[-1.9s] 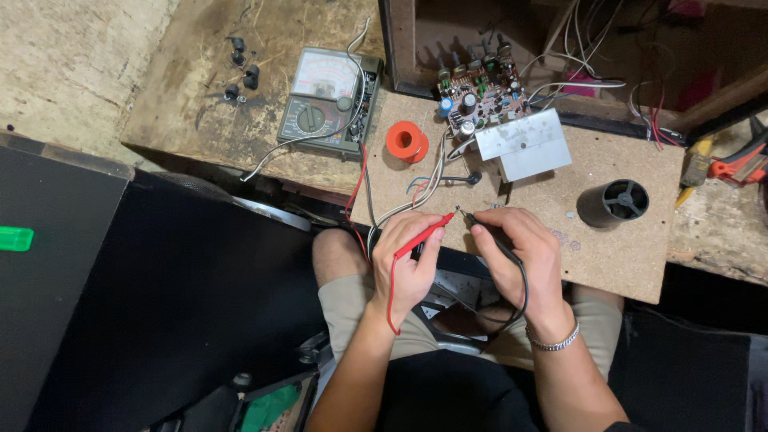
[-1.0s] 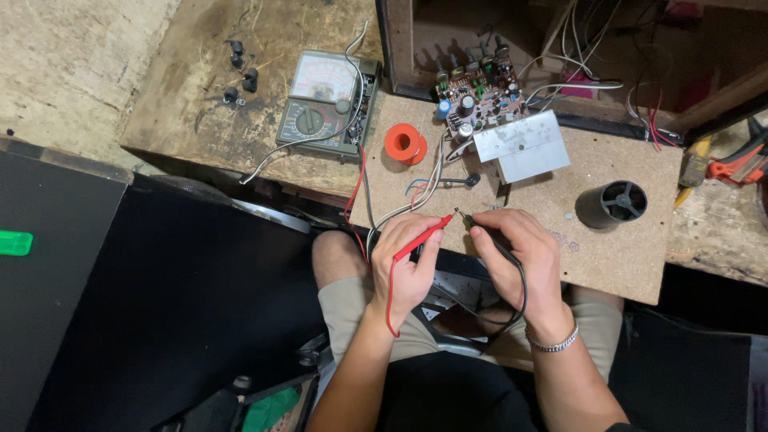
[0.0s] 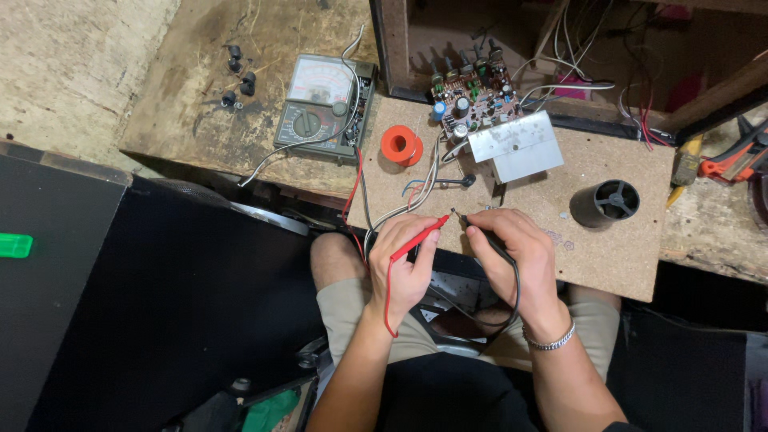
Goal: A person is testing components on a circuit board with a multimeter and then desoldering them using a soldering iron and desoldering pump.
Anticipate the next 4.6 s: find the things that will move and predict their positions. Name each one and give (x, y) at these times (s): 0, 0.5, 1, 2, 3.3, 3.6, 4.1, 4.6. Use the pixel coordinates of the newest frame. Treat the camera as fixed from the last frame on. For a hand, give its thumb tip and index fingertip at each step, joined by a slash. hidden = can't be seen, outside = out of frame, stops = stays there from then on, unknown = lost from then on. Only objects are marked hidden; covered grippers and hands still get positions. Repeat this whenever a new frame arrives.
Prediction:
red multimeter probe: (420, 238) (421, 237) (421, 238) (420, 236) (422, 236) (420, 236) (468, 307) hidden
left hand: (437, 229)/(438, 222) (437, 229)/(438, 222) (438, 230)/(439, 223) (436, 228)/(437, 221) (439, 228)/(440, 221) (438, 229)/(441, 222) (452, 287)/(462, 272) (470, 219)/(468, 217)
right hand: (469, 227)/(465, 223) (470, 227)/(466, 223) (469, 227)/(467, 223) (473, 229)/(469, 222) (467, 233)/(463, 226) (467, 236)/(463, 227) (486, 338)/(467, 318) (515, 284)/(511, 266)

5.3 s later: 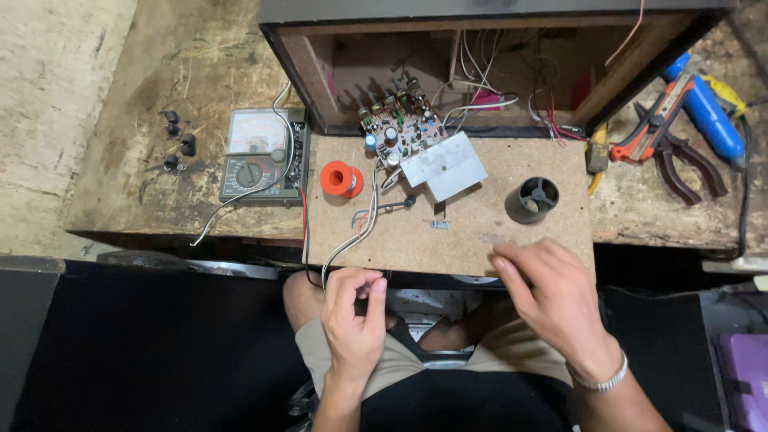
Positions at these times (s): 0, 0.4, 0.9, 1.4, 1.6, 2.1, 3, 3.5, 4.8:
tiny electronic component: hidden (456, 297) (490, 291) (496, 302) (496, 299) (489, 292) (476, 279) (478, 285) hidden
left hand: (378, 283)/(379, 279) (463, 304)/(444, 290) (477, 297)/(470, 276) (493, 306)/(490, 296) (489, 302)/(492, 294) (482, 297)/(480, 285) (472, 284)/(470, 284) (473, 291)/(475, 281) (411, 123)/(393, 107)
right hand: (496, 262)/(495, 255) (467, 310)/(461, 300) (495, 291)/(495, 287) (502, 303)/(502, 297) (501, 299)/(501, 296) (497, 296)/(497, 289) (483, 281)/(480, 284) (485, 282)/(479, 287) (515, 283)/(514, 288)

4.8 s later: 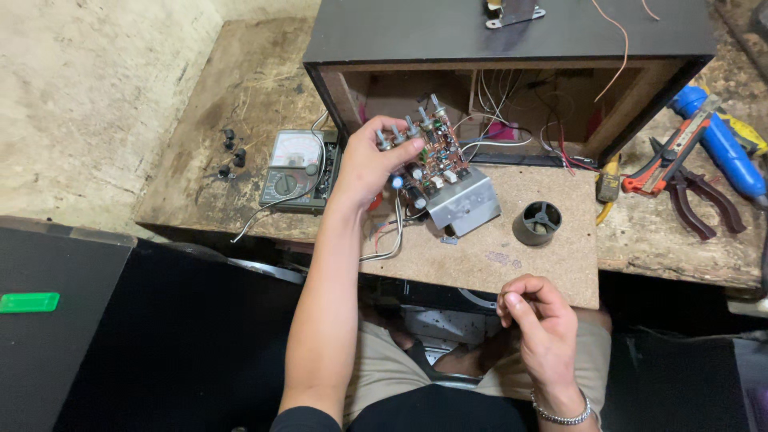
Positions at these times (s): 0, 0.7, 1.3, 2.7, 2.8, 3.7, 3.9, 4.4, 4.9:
amplifier circuit board with heatsink: (434, 166) (454, 227) (471, 248) (467, 251) stops
left hand: (422, 144)/(408, 130) (412, 238)/(409, 234) (440, 283)/(424, 259) (453, 300)/(429, 261) (452, 299)/(428, 260) (448, 297)/(425, 261) stops
right hand: (510, 293)/(509, 298) (532, 296)/(534, 298) (539, 286)/(547, 285) (479, 253)/(477, 255) (480, 253)/(476, 257) (474, 256)/(476, 257) (475, 257)/(476, 258) (474, 255)/(474, 256) (485, 257)/(483, 254)

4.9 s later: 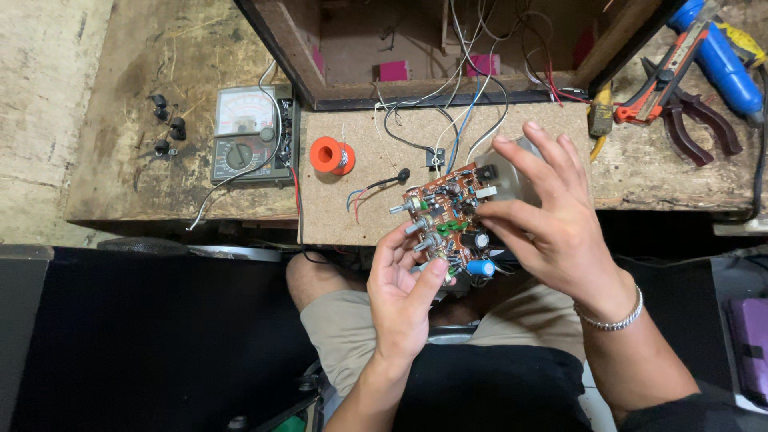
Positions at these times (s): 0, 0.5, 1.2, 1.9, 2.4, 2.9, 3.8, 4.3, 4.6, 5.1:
amplifier circuit board with heatsink: (458, 212) (459, 211) (462, 210) (446, 177) (455, 180) (424, 197) (437, 197) stops
left hand: (442, 263)/(414, 228) (441, 262)/(413, 227) (437, 257)/(412, 226) (372, 195)/(367, 170) (420, 209)/(416, 200) (406, 237)/(413, 240) (428, 235)/(439, 231) (439, 232)/(444, 233) (437, 237)/(446, 235) (429, 235)/(447, 234)
right hand: (483, 218)/(481, 215) (486, 224)/(468, 218) (506, 220)/(499, 198) (539, 244)/(597, 184) (538, 218)/(563, 156) (496, 196)/(487, 151) (492, 235)/(467, 206) (484, 202)/(458, 199) (490, 207)/(460, 203) (494, 201)/(455, 200)

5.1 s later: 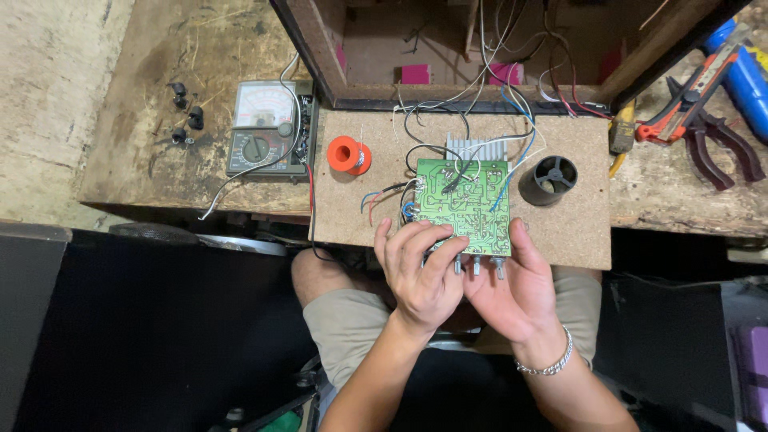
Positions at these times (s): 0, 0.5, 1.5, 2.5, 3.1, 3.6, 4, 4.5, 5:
amplifier circuit board with heatsink: (463, 204) (467, 204) (472, 204) (478, 207) (477, 216) stops
orange utility knife: (689, 97) (689, 97) (689, 97) (689, 97) (697, 98) (755, 114) (548, 225) (580, 212) (579, 204)
left hand: (450, 242)/(468, 243) (425, 270)/(398, 237) (455, 217)/(462, 228) (469, 227)/(473, 212) (462, 239)/(474, 213) (465, 238)/(471, 218) (468, 241)/(474, 219) stops
right hand: (517, 213)/(477, 209) (525, 222)/(473, 209) (530, 216)/(475, 227) (528, 234)/(495, 226) (680, 89)/(739, 58) outside (560, 229)/(542, 201) (523, 214)/(509, 215) (526, 212)/(511, 215)

